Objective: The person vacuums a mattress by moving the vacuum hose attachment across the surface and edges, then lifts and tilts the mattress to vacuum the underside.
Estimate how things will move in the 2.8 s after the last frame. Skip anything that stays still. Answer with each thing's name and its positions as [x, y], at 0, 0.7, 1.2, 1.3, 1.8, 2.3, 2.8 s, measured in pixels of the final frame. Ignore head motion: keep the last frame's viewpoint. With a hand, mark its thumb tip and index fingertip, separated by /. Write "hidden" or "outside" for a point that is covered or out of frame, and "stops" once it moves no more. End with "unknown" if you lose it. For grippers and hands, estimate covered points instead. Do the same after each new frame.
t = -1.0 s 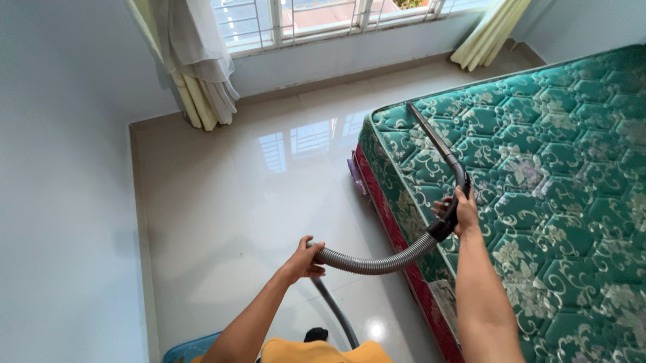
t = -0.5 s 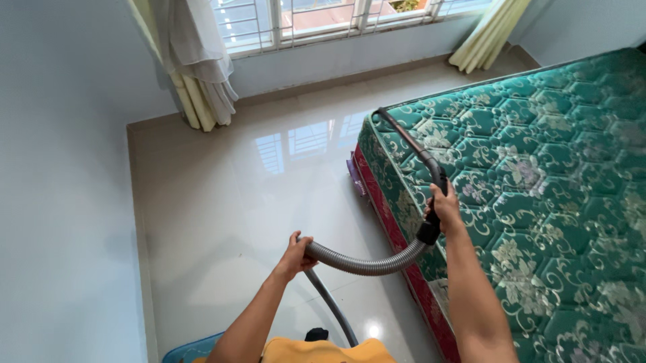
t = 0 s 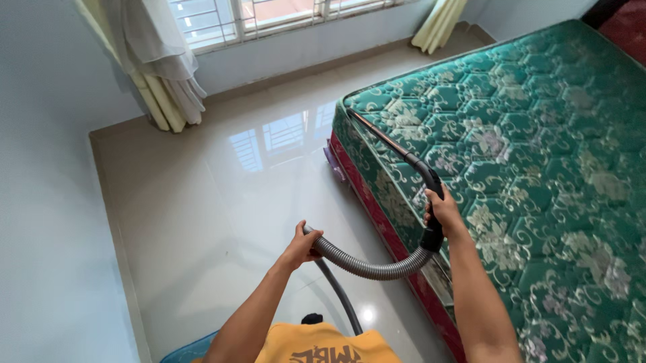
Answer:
vacuum cleaner hose with wand: [431, 239] [452, 330] outside outside outside outside outside
left hand: [321, 232]/[303, 222] [339, 293]/[324, 267] [346, 358]/[337, 318] outside/[339, 328] outside/[356, 360] outside/[300, 327] [291, 310]/[292, 309]
right hand: [426, 191]/[433, 181] [451, 272]/[462, 262] outside/[489, 361] outside outside outside outside

